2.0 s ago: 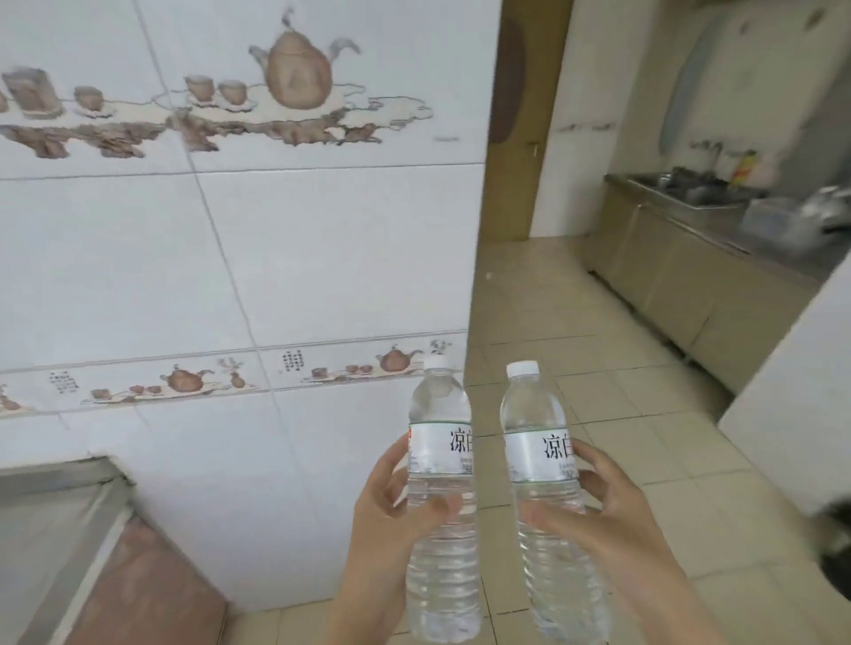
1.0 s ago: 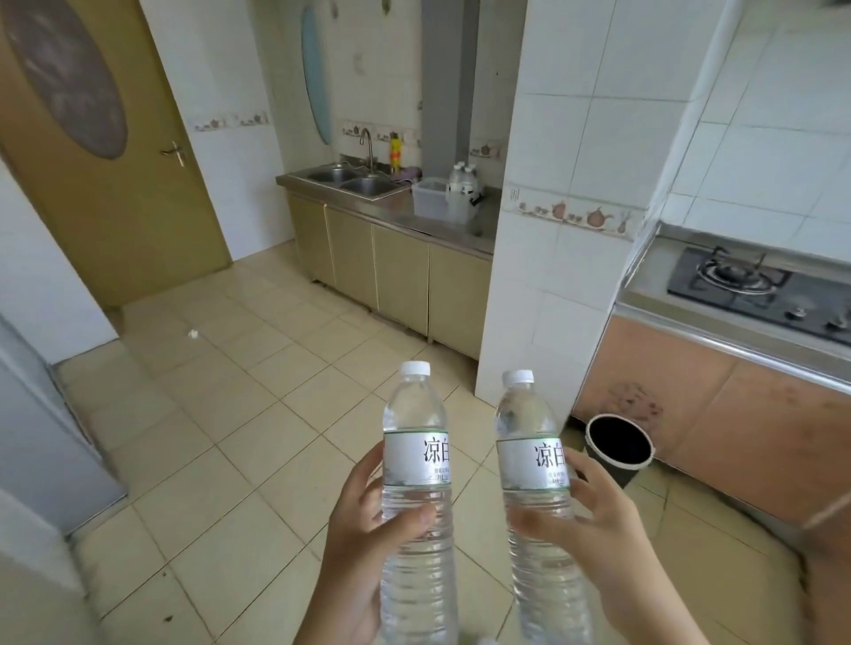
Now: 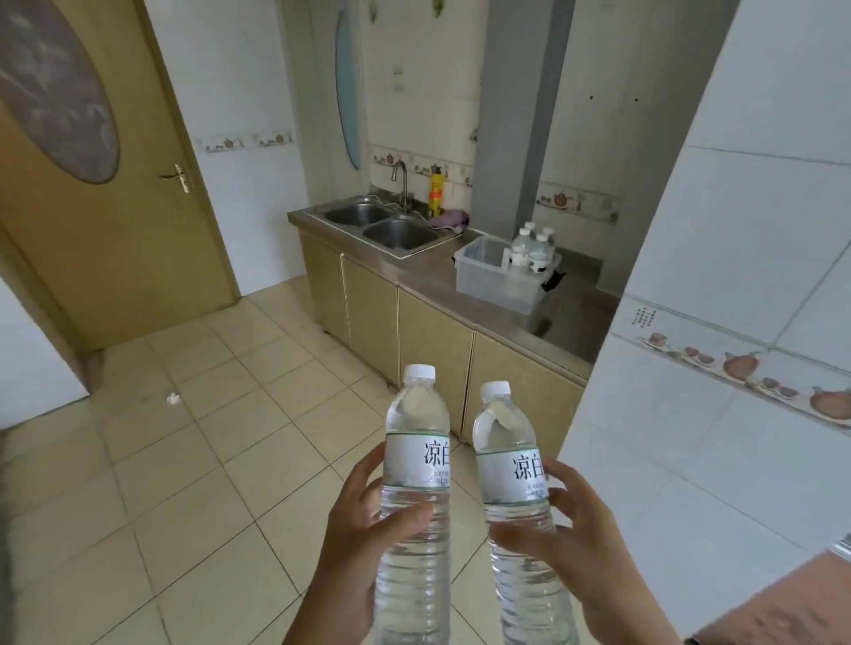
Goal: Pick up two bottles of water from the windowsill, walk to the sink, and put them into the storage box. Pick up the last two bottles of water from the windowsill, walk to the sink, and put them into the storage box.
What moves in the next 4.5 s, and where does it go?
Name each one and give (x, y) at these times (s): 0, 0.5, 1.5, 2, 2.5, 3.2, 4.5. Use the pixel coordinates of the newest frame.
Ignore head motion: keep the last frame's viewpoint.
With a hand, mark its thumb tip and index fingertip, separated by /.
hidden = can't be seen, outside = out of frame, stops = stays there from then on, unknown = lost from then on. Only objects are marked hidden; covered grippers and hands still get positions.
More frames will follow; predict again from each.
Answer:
water bottle with white label: (415, 512) (435, 314) (520, 212) (517, 238) (512, 256) (511, 259) hidden
water bottle with white label: (520, 519) (496, 323) (541, 218) (539, 239) (533, 266) (532, 265) hidden
left hand: (433, 532)/(402, 447) (443, 314)/(429, 292) (524, 214)/(523, 208) (517, 244)/(518, 234) (511, 265)/(515, 248) (511, 270)/(514, 250) (527, 341)/(555, 349)
right hand: (498, 549)/(523, 467) (481, 330)/(502, 298) (524, 227)/(551, 211) (522, 248)/(547, 234) (517, 270)/(543, 263) (519, 267)/(545, 262) (506, 356)/(539, 366)

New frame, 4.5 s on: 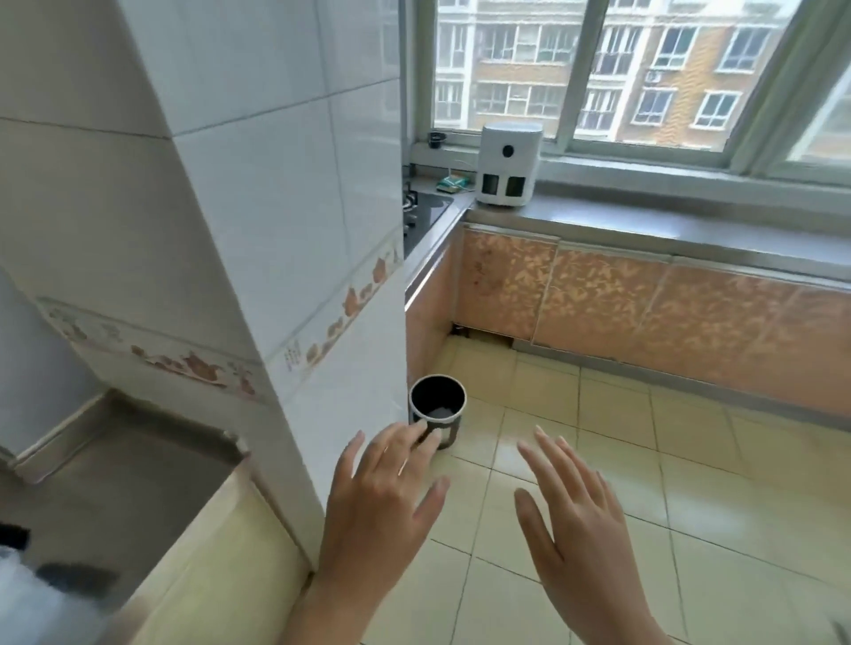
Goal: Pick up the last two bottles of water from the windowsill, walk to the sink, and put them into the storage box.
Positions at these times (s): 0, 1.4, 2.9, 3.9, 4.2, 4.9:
left hand: (442, 480)/(436, 441) (786, 280)/(776, 279) outside outside outside outside
right hand: (522, 494)/(516, 444) outside outside outside outside outside

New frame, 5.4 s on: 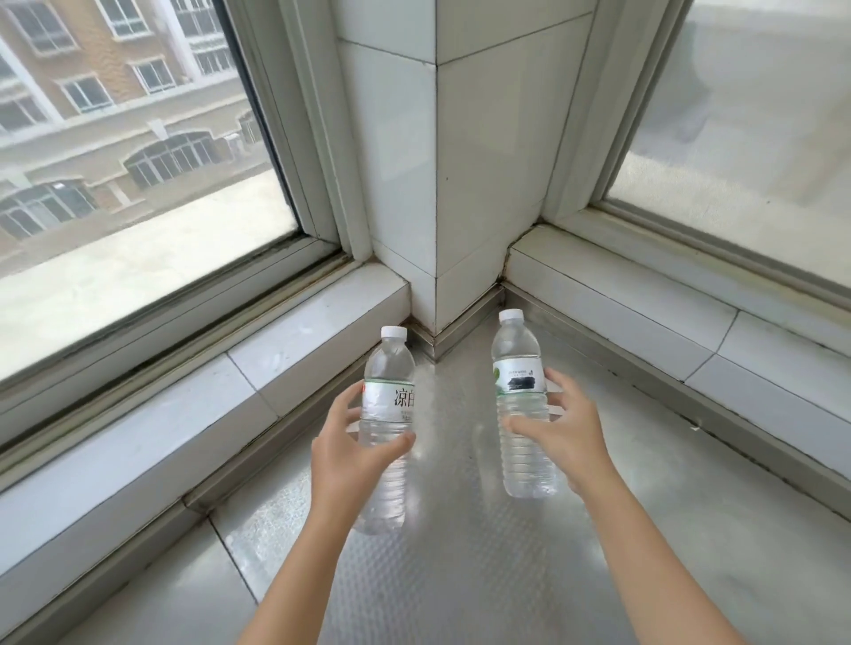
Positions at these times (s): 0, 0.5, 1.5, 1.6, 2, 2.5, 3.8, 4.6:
water bottle with white label: (387, 428) outside hidden hidden hidden hidden hidden hidden
water bottle with green leaf and black mark on label: (521, 404) outside hidden hidden hidden hidden hidden hidden
left hand: (412, 439)/(373, 384) outside unknown
right hand: (507, 427)/(533, 373) outside/(333, 548) unknown

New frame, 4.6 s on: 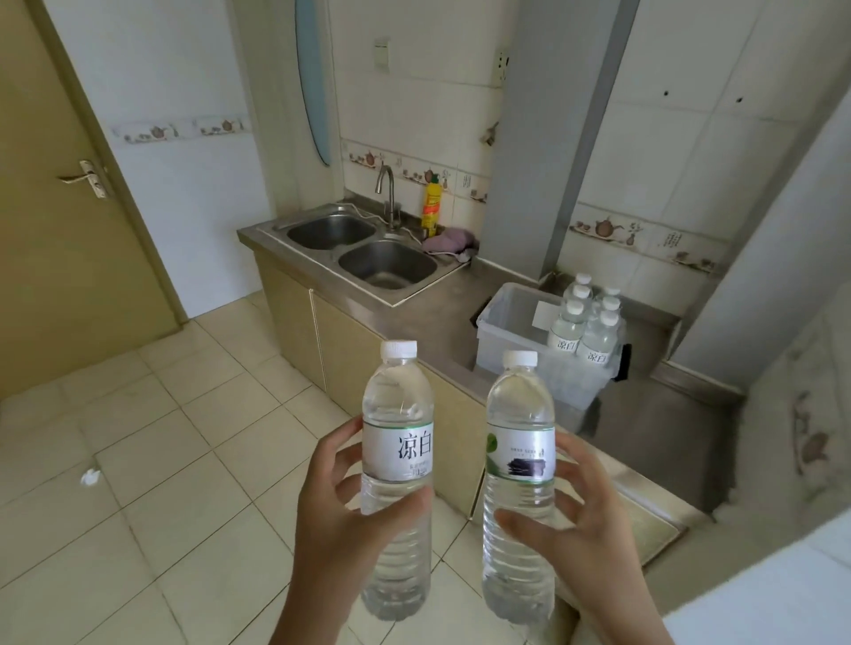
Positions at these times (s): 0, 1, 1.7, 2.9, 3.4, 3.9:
water bottle with white label: (396, 479) (500, 235) (514, 244) (545, 308) stops
water bottle with green leaf and black mark on label: (520, 485) (529, 245) (537, 274) (543, 233) stops
left hand: (429, 512)/(376, 429) (512, 252)/(495, 218) (521, 259)/(512, 232) (540, 327)/(544, 300) (549, 338)/(540, 300) (537, 340)/(548, 303)
right hand: (495, 529)/(538, 440) (514, 277)/(556, 251) (522, 301)/(551, 293) (562, 278)/(561, 255) (547, 288)/(555, 265) (545, 291)/(557, 269)

